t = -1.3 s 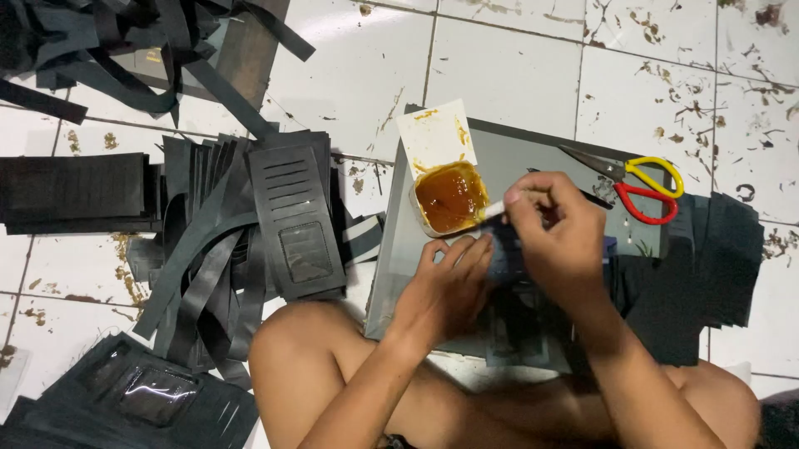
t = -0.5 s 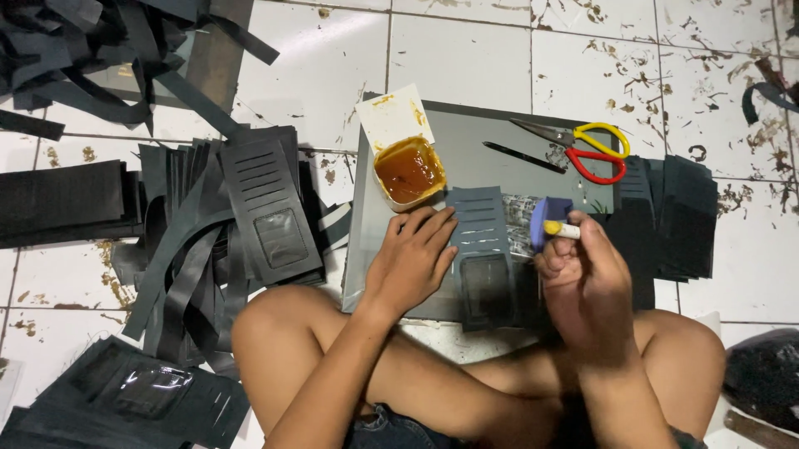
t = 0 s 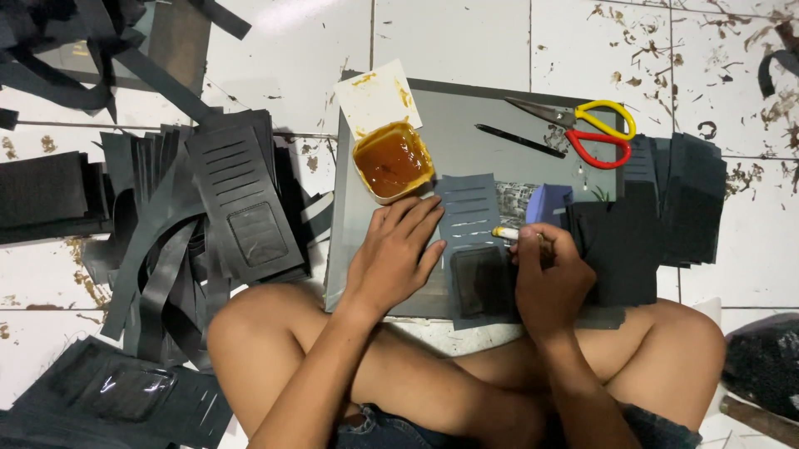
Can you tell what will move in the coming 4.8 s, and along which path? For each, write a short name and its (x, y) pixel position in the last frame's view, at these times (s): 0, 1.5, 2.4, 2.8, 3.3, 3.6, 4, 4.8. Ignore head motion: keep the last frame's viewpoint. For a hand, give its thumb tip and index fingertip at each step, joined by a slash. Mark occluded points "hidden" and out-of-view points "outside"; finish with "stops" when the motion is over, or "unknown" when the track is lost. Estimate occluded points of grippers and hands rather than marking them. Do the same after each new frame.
white glue applicator stick: (509, 233) (454, 257) (490, 308) (414, 185) (380, 165) (415, 198) (519, 235) (501, 255)
left hand: (446, 242)/(444, 207) (429, 225)/(440, 209) (435, 232)/(435, 209) (437, 235)/(431, 221) (433, 233)/(425, 225) (436, 231)/(431, 221) (432, 233)/(436, 211) (436, 231)/(436, 212)
right hand: (526, 229)/(524, 230) (458, 259)/(458, 253) (513, 316)/(511, 301) (418, 182)/(426, 176) (386, 149)/(396, 148) (428, 178)/(425, 180) (537, 238)/(539, 225) (505, 249)/(505, 244)

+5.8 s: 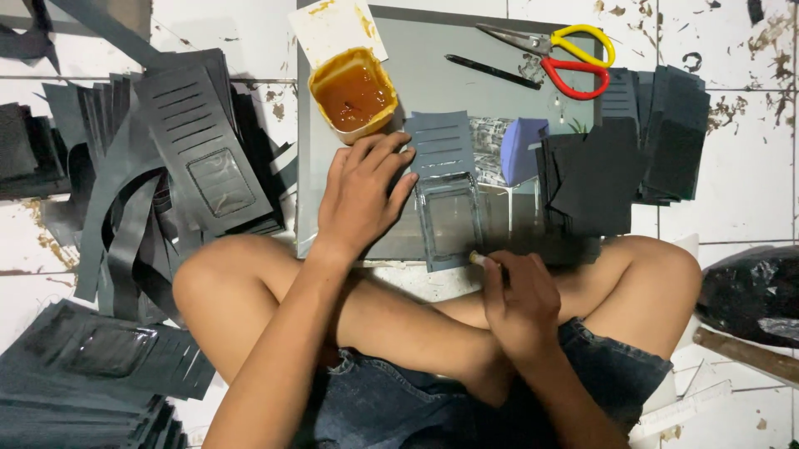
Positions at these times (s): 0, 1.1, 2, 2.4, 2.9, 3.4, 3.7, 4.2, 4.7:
white glue applicator stick: (479, 259) (457, 255) (445, 253) (445, 257) (465, 257) (427, 269) (458, 277) (454, 264) (474, 278)
left hand: (416, 175)/(412, 154) (410, 165)/(415, 143) (409, 163)/(412, 144) (412, 164)/(413, 145) (412, 165)/(413, 144) (410, 164)/(411, 144) (407, 165)/(405, 137) stops
right hand: (484, 259)/(487, 257) (469, 257)/(468, 254) (457, 251)/(455, 248) (459, 254)/(457, 251) (483, 254)/(480, 252) (433, 268)/(435, 269) (476, 282)/(472, 278) (462, 271)/(463, 266) (491, 287)/(494, 274)

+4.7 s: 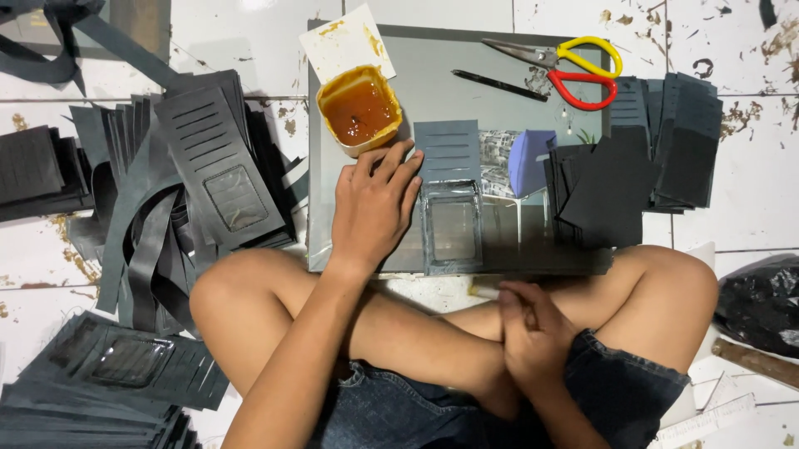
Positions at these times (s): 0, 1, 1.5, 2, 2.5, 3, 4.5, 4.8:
white glue applicator stick: (487, 291) (519, 80) (518, 87) stops
black rectangular lining piece: (607, 190) (607, 190) (607, 190) (607, 190) (628, 213) (493, 285) (475, 329) (454, 311)
black rectangular lining piece: hidden hidden hidden hidden hidden hidden (543, 293) (606, 202)
left hand: (417, 178)/(417, 153) (415, 184)/(429, 150) (418, 185)/(427, 160) (440, 265)/(453, 240) (518, 319)/(524, 292) (510, 323)/(511, 325) (454, 340)/(468, 336) (431, 329)/(452, 313)
right hand: (504, 299)/(507, 287) (511, 113)/(508, 92) (480, 187)/(482, 172) (576, 227)/(594, 210) (661, 272)/(658, 248) (515, 350)/(513, 327) (577, 312)/(574, 308) (638, 230)/(631, 228)

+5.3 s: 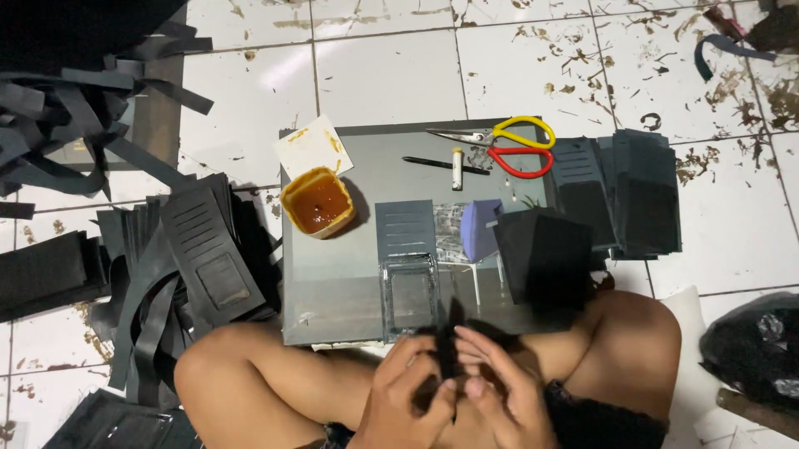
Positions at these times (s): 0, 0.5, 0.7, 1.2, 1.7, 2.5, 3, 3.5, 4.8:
black rectangular lining piece: (446, 343) (432, 322) (421, 311) (416, 294) (418, 290) (415, 288) stops
left hand: (450, 388)/(437, 384) (397, 328)/(402, 330) (387, 314)/(391, 317) (385, 300)/(381, 306) (387, 296)/(381, 305) (387, 295)/(382, 300) (387, 295)/(380, 299) (388, 295)/(380, 301) (388, 290)/(388, 259)
right hand: (471, 384)/(462, 335) (441, 317)/(431, 303) (451, 300)/(452, 303) (444, 276)/(447, 275) (446, 271)/(448, 267) (443, 266)/(449, 269) (442, 266)/(447, 270) (442, 265)/(448, 269) (438, 265)/(439, 251)

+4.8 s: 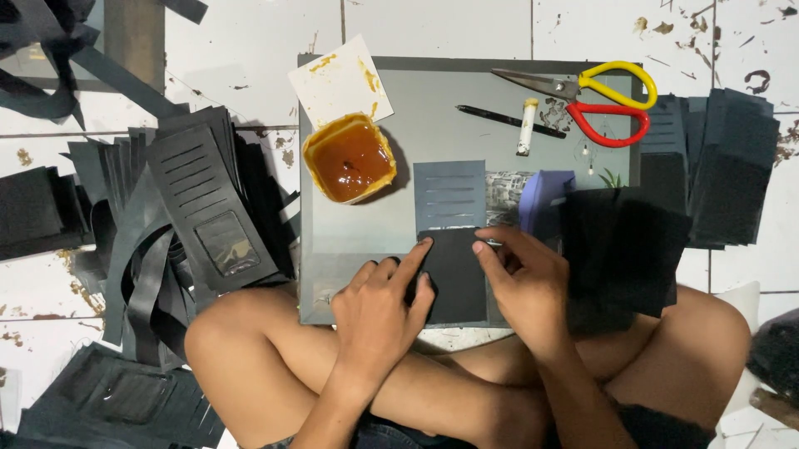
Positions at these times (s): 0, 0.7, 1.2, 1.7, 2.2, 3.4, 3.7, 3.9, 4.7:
slotted wallet panel with clear window: (451, 222) (451, 222) (451, 222) (451, 222) (451, 222) (451, 222) (451, 222) (451, 222) (452, 204)
black rectangular lining piece: (453, 276) (445, 279) (455, 279) (455, 279) (455, 279) (455, 279) (455, 279) (455, 279) (466, 293)
left hand: (418, 276)/(421, 240) (401, 271)/(428, 240) (403, 264)/(430, 235) (423, 271)/(428, 233) (430, 262)/(432, 227) (406, 247)/(429, 222) (423, 243)/(421, 213) (425, 243)/(424, 205) (454, 257)/(487, 207)
right hand: (478, 251)/(481, 235) (425, 311)/(425, 248) (446, 351)/(430, 290) (474, 347)/(466, 298) (462, 268)/(476, 219) (444, 339)/(427, 299) (453, 362)/(437, 325) (472, 307)/(463, 268) (466, 271)/(465, 227)

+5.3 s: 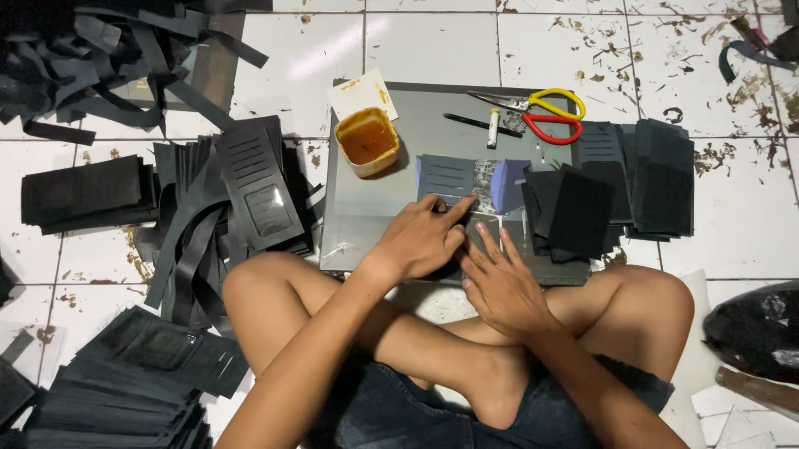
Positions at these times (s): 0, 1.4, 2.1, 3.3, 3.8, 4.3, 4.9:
slotted wallet panel with clear window: (447, 190) (440, 186) (439, 187) (439, 187) (439, 187) (438, 205) (468, 281)
black rectangular lining piece: (453, 256) (446, 250) (449, 240) (449, 240) (449, 240) (443, 240) hidden
left hand: (459, 231)/(468, 204) (460, 190)/(452, 181) (460, 190)/(449, 184) (457, 182)/(449, 188) (457, 181)/(450, 187) (411, 206)/(416, 192) (412, 276)/(455, 280)
right hand: (463, 280)/(456, 251) (463, 268)/(459, 227) (466, 258)/(467, 219) (429, 278)/(424, 242) (436, 328)/(430, 298) (452, 298)/(446, 280) (523, 303)/(531, 286)

